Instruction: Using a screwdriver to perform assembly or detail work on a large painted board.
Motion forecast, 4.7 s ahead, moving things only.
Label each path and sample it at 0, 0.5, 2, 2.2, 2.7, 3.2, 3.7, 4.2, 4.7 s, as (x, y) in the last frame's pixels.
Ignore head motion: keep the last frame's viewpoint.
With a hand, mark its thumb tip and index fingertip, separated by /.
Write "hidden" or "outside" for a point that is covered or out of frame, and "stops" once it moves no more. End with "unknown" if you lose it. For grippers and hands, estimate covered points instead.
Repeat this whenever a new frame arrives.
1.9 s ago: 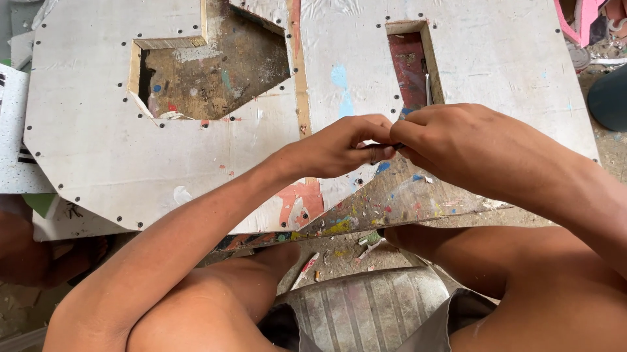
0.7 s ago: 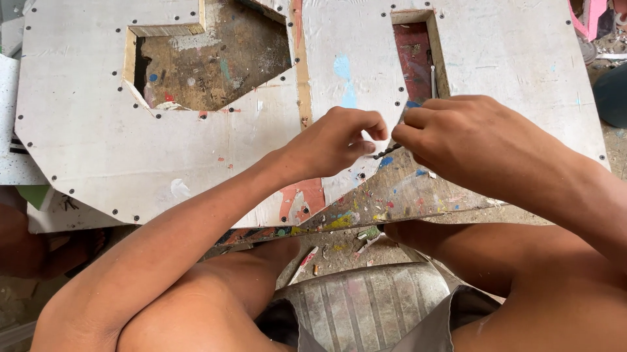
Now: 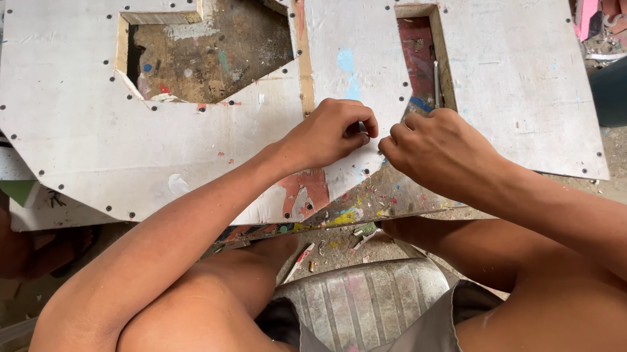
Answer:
black drill bit: (382, 153) (382, 153) hidden hidden (367, 174) (378, 167) (390, 160) (403, 152) (394, 152)
left hand: (366, 137)/(371, 138) (357, 125)/(363, 125) (353, 124)/(360, 124) (353, 123)/(360, 121) (352, 122)/(358, 122) (351, 123)/(358, 123) (349, 114)/(353, 112) (283, 28)/(291, 43) (281, 50)/(286, 62)
right hand: (411, 148)/(404, 149) (402, 145)/(412, 155) (385, 143)/(389, 151) (372, 150)/(380, 149) (394, 156)/(402, 166) (387, 153)/(396, 165) (386, 148)/(390, 160) (398, 158)/(406, 185) (394, 166)/(395, 187)

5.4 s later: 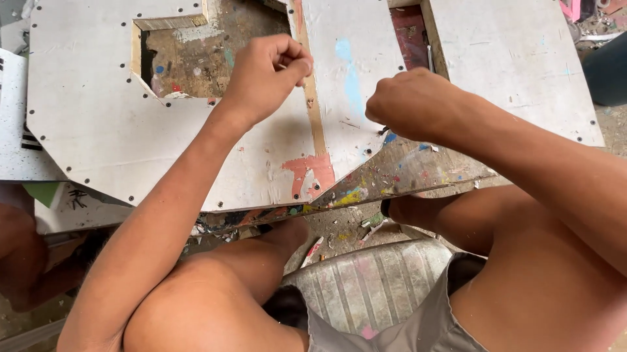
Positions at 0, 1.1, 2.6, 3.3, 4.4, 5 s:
black drill bit: (384, 130) hidden hidden (392, 122) (392, 112) hidden
left hand: (306, 65)/(309, 71) (302, 111)/(309, 112) (387, 128)/(365, 129) (389, 127)/(397, 125) (410, 113)/(389, 104) (407, 109)/(415, 106)
right hand: (410, 106)/(407, 119) (402, 115)/(402, 128) (374, 95)/(370, 88) (398, 99)/(431, 106) (415, 100)/(420, 95) (398, 94)/(427, 117)

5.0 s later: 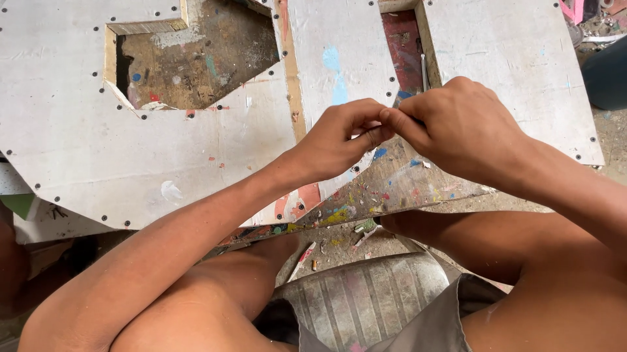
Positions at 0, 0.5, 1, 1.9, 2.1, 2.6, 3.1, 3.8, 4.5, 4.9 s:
left hand: (395, 132)/(404, 128) (398, 136)/(402, 139) (393, 116)/(402, 135) (396, 129)/(403, 129) (398, 128)/(405, 127) (398, 129)/(399, 140) (392, 134)/(404, 139) (393, 135)/(395, 133) (394, 141)/(382, 136) (395, 139)/(380, 136)
right hand: (387, 113)/(418, 137) (382, 114)/(423, 128) (413, 116)/(427, 117) (387, 116)/(425, 122) (398, 113)/(429, 113) (403, 125)/(416, 119) (398, 127)/(416, 127) (396, 131)/(410, 121) (398, 138)/(414, 130) (398, 138)/(411, 128)

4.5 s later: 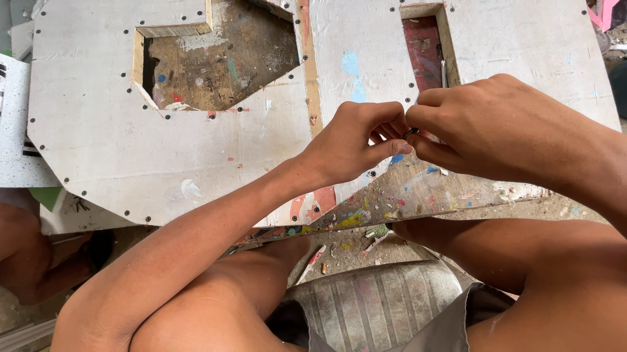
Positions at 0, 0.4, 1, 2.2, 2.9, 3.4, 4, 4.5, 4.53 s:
black drill bit: (411, 131) (412, 132) hidden (419, 144) (413, 131) (417, 134) (400, 145) (407, 138) (407, 138)
left hand: (413, 147)/(401, 143) (414, 145)/(399, 142) (411, 143)/(406, 142) (416, 149)/(431, 147) (407, 137)/(416, 149) (411, 141)/(420, 149) (392, 139)/(400, 145) (397, 152)/(400, 148) (400, 152)/(400, 150)
right hand: (417, 145)/(433, 137) (417, 144)/(431, 135) (411, 139)/(438, 133) (427, 153)/(441, 138) (433, 127)/(436, 121) (424, 131)/(440, 124) (418, 130)/(447, 134) (415, 118)/(454, 134) (415, 118)/(456, 135)

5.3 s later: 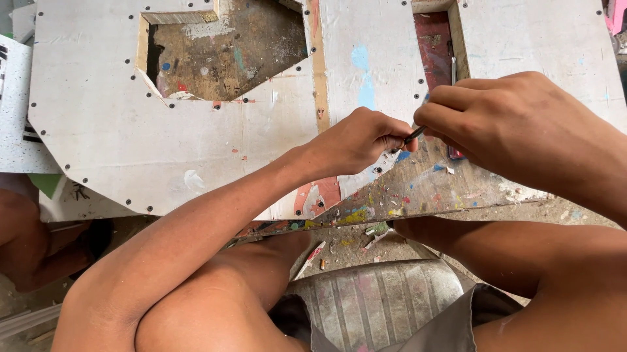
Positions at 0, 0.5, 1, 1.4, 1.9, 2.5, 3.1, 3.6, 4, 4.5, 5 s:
black drill bit: (411, 137) (411, 136) (407, 141) (420, 125) hidden hidden hidden (395, 150) (400, 150) (405, 149) (411, 149)
left hand: (402, 140)/(406, 157) (406, 141)/(414, 150) (406, 152)/(419, 141) (417, 149)/(396, 144) (413, 142)/(425, 143) (378, 116)/(392, 112) (319, 71)/(330, 65) (303, 96)/(315, 98) (290, 118)/(307, 112) (283, 126)/(295, 115) (281, 120)/(291, 114)
right hand: (455, 127)/(449, 132) (454, 113)/(450, 133) (422, 124)/(449, 137) (411, 138)/(444, 129) (435, 144)/(412, 132) (419, 142)/(423, 151) (417, 140)/(426, 160) (410, 148)/(417, 138) (415, 131)/(429, 148) (428, 144)/(426, 171) (406, 143)/(414, 165)

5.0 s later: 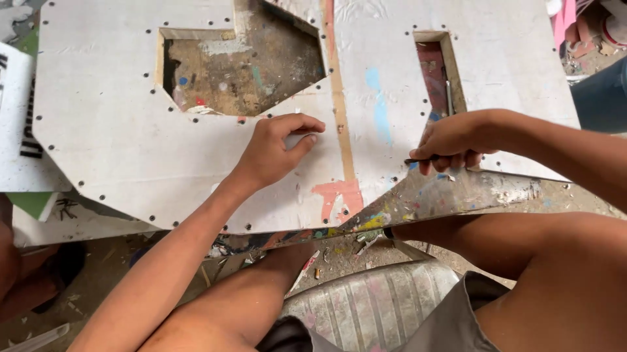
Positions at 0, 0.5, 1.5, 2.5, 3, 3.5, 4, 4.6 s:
black drill bit: (423, 159) (463, 105) (456, 118) stops
red-handled screwdriver: (450, 102) (450, 102) (459, 127) (479, 85) (477, 81) (479, 82) (498, 80) (515, 73)
left hand: (312, 135)/(323, 129) (336, 136)/(346, 132) (296, 88)/(289, 93) (263, 105)/(252, 97) (288, 98)/(292, 95) (315, 81)/(319, 73) (312, 57)/(321, 67) (444, 102)/(442, 94)
right hand: (418, 154)/(426, 174) (461, 94)/(455, 89) (447, 156)/(476, 152) (471, 93)/(515, 83) (472, 84)/(518, 88) (473, 86)/(518, 90) (518, 62)/(544, 77) (546, 53)/(559, 65)

